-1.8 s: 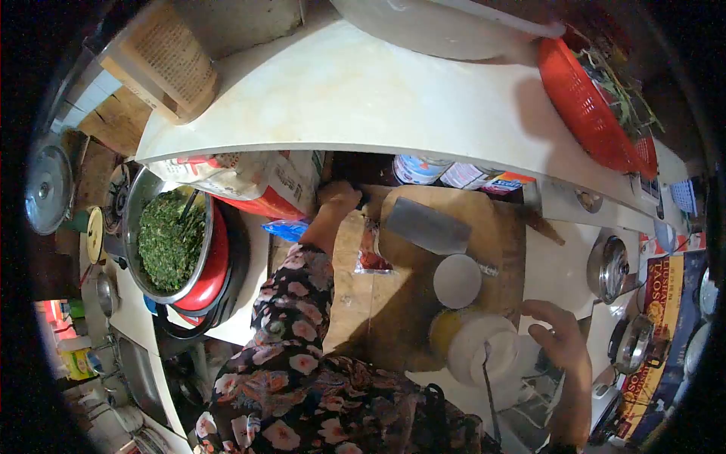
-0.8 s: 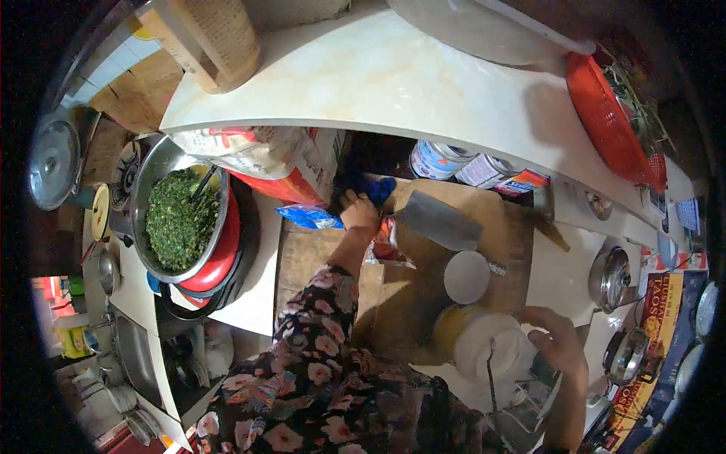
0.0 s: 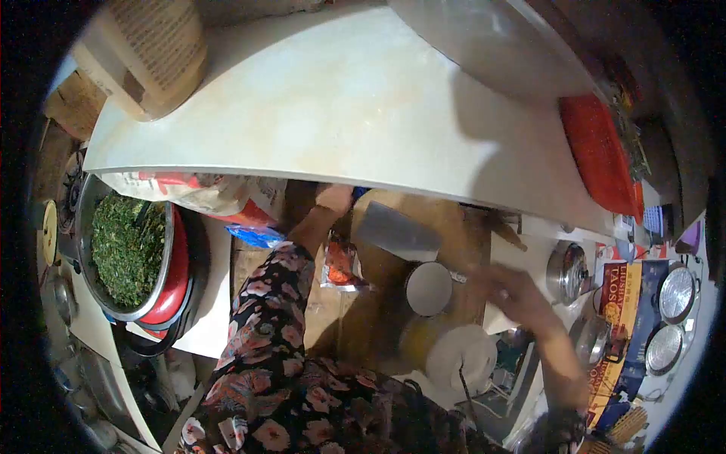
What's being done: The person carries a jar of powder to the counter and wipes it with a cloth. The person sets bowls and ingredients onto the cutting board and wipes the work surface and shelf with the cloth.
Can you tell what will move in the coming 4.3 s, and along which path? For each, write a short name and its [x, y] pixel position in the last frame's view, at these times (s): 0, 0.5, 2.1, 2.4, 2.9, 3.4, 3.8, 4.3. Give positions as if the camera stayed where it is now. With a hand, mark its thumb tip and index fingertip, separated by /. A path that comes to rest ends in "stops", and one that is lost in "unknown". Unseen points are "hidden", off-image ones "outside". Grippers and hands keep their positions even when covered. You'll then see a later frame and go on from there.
blue cloth: [358, 194] [342, 182] [340, 207] [328, 207] stops
red foil seasoning packet: [343, 264] [343, 264] [343, 264] [343, 264] [347, 268] [365, 281] [403, 310] [413, 320]
rounded wooden cutting board: [417, 281] [417, 281] [417, 281] [417, 281] [393, 275] [401, 280] [440, 306] [441, 309]
steel cleaver: [399, 234] [399, 234] [399, 234] [399, 234] [388, 220] [395, 231] [430, 260] [437, 264]
small empty white bowl: [429, 288] [429, 288] [429, 288] [429, 288] [410, 270] [415, 279] [451, 306] [459, 308]
plastic jar of white powder: [451, 358] [451, 358] [451, 358] [451, 358] [445, 345] [449, 352] [474, 367] [479, 366]
long metal spoon: [467, 394] [467, 394] [467, 394] [467, 394] [459, 388] [459, 391] [487, 395] [493, 394]
left hand: [351, 191]/[350, 182] [341, 201]/[342, 192] [331, 225]/[339, 210] [326, 240]/[324, 222] [353, 293]/[326, 271] [377, 307]/[353, 282] [416, 336]/[388, 316] [386, 307]/[378, 287]
right hand: [481, 297]/[473, 273] [385, 160]/[386, 145] unknown

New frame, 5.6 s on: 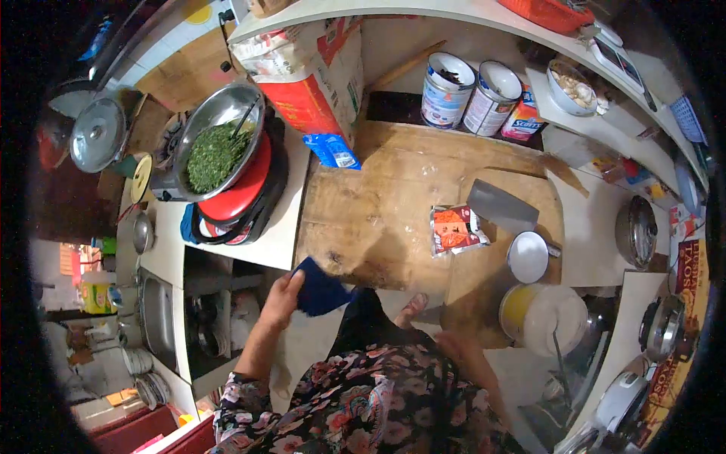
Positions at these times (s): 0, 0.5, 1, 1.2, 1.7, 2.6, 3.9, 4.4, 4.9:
blue cloth: [320, 289] [395, 161] [394, 137] [394, 151] [401, 153] [413, 157] hidden [405, 122] [395, 133]
left hand: [301, 273]/[310, 276] [363, 187]/[372, 185] [335, 212]/[340, 212] [335, 202]/[336, 197] [344, 200]/[339, 180] stops
right hand: [441, 346]/[438, 334] [408, 168]/[413, 168] [399, 120]/[401, 116] [398, 166]/[401, 162] [398, 137]/[402, 134] [403, 121]/[407, 116] [385, 111]/[386, 104] [370, 105]/[370, 96] [377, 152]/[369, 147]

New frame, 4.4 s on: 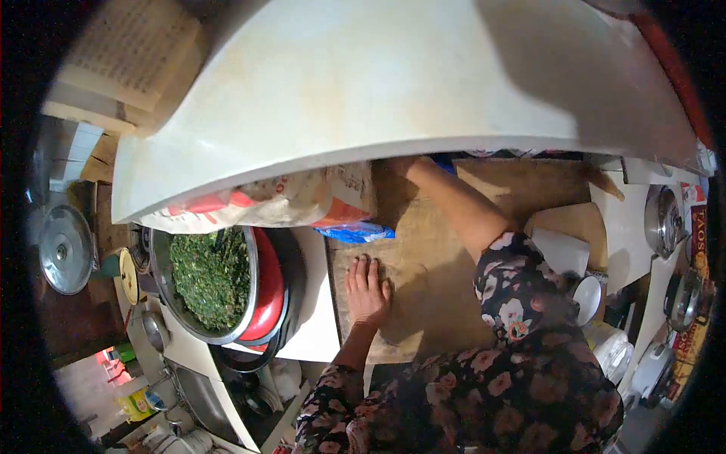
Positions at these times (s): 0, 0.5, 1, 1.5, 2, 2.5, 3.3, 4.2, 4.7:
blue cloth: [440, 165] [430, 180] [433, 193] [382, 171] [395, 274] [406, 238] [454, 361] [439, 299] [457, 322]
blue plastic packet: [355, 233] [355, 233] [355, 233] [360, 233] [351, 333] [341, 332] [346, 238] stops
left hand: [385, 282]/[373, 261] [385, 283]/[374, 261] [381, 283]/[371, 262] [353, 248]/[337, 224] [332, 343]/[335, 339] [326, 354]/[328, 352] [333, 250]/[329, 242] [449, 255]/[454, 228] [553, 294]/[560, 279]
right hand: [386, 143]/[381, 127] [410, 208]/[398, 202] [423, 220]/[411, 209] [395, 185]/[389, 166] [405, 291]/[397, 287] [405, 256]/[397, 248] [475, 371]/[471, 360] [452, 325]/[450, 312] [515, 353]/[516, 340]

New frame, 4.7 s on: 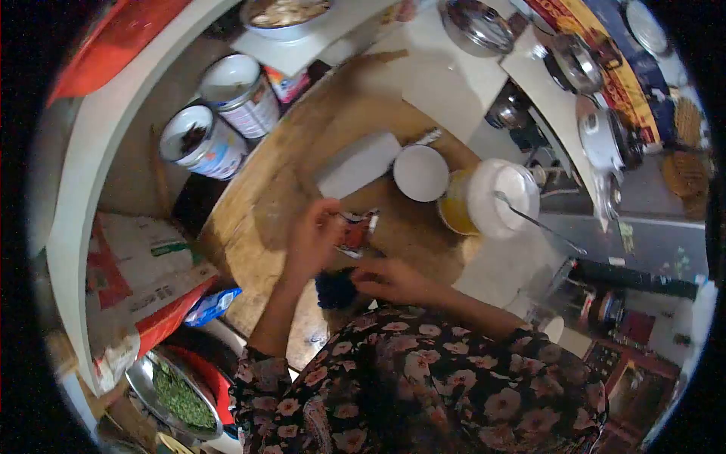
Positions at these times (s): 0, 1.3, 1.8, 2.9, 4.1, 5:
rounded wooden cutting board: [397, 195] [397, 195] [397, 195] [397, 195] [403, 180] [429, 162]
steel cleaver: [361, 165] [361, 165] [361, 165] [361, 165] [362, 161] [393, 156]
small empty white bowl: [420, 174] [420, 174] [420, 174] [420, 174] [410, 197] [449, 183]
plastic jar of white powder: [491, 199] [478, 229] [411, 274] [267, 336] [248, 343] [248, 343]
long metal spoon: [538, 222] [547, 257] [477, 304] [301, 347] [261, 367] [261, 367]
left hand: [335, 222]/[332, 203] [490, 267]/[446, 214] [429, 315]/[369, 270] [294, 386]/[248, 368] [313, 172]/[298, 167] [356, 161]/[335, 155]
right hand: [364, 288]/[359, 275] [531, 206]/[518, 193] [472, 233]/[452, 210] [276, 300]/[270, 293] [451, 192]/[454, 188] [509, 172]/[495, 176]

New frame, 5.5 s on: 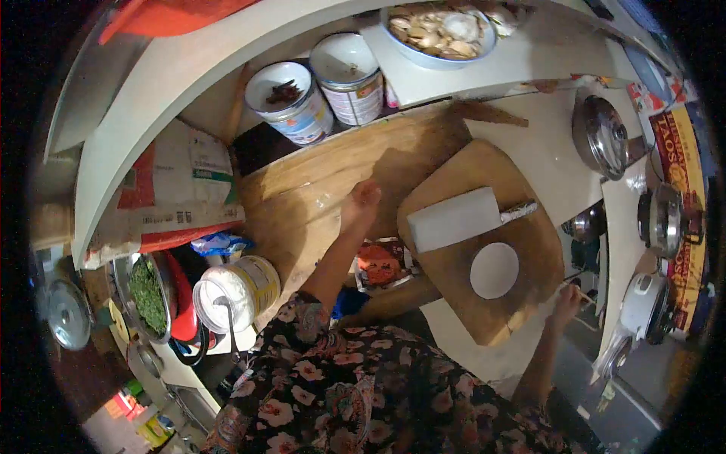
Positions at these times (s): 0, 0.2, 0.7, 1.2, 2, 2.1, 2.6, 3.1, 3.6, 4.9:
light blue tin can: [302, 117] [302, 117] [302, 117] [301, 117] [291, 193] [297, 212] hidden hidden hidden hidden
white bowl with star anise: [279, 90] [279, 90] [279, 90] [277, 95] [271, 176] [266, 212] [252, 256] stops
white and lilac tin can: [355, 98] [355, 98] [355, 98] [355, 98] [355, 98] [355, 98] [355, 98] [366, 95] [345, 129] [334, 225]
blue-rimmed white bowl with crumbs: [344, 60] [344, 60] [344, 60] [344, 60] [344, 60] [344, 60] [344, 60] [354, 76] [335, 109] [332, 210]
pink, orange and blue carton: [390, 95] [390, 95] [390, 95] [390, 95] [390, 95] [390, 95] [390, 95] [390, 95] [390, 95] [387, 76]
left hand: [381, 194]/[377, 188] [371, 211]/[370, 203] [352, 254]/[346, 241] [253, 131]/[254, 130] [278, 213]/[251, 207] [280, 248]/[250, 241] [296, 310]/[269, 293] [305, 78]/[318, 77] [307, 134]/[304, 130] [321, 312]/[309, 288]
right hand: [564, 284]/[563, 278] [535, 199]/[537, 186] [493, 130]/[486, 111] [303, 111]/[317, 106] [302, 173]/[315, 170] [296, 207]/[309, 199] [312, 194]/[328, 193] [382, 62]/[385, 76] [379, 105]/[375, 113] [389, 81]/[400, 57]

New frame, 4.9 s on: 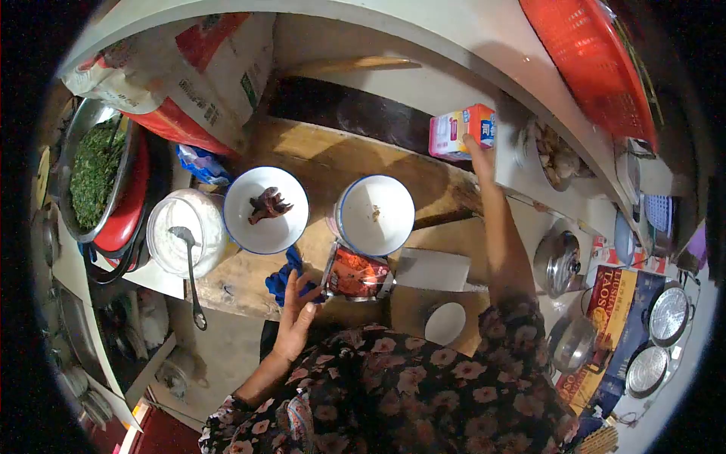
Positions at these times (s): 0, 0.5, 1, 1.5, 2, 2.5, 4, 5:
blue cloth: [288, 280] [288, 280] [294, 286] [397, 325] [470, 157] [424, 143] [404, 141] [444, 79]
pink, orange and blue carton: [462, 133] [501, 253] [502, 255] [514, 249] stops
left hand: [312, 304]/[294, 270] [294, 312]/[286, 285] [282, 302]/[281, 284] [375, 348]/[386, 328] [297, 273]/[296, 259] [302, 264]/[303, 247] stops
right hand: [465, 140]/[483, 128] [506, 257]/[536, 247] [508, 267]/[542, 258] [410, 322]/[408, 298] [479, 165]/[488, 158] [425, 152]/[432, 138] [413, 142]/[409, 130] [446, 86]/[458, 81]

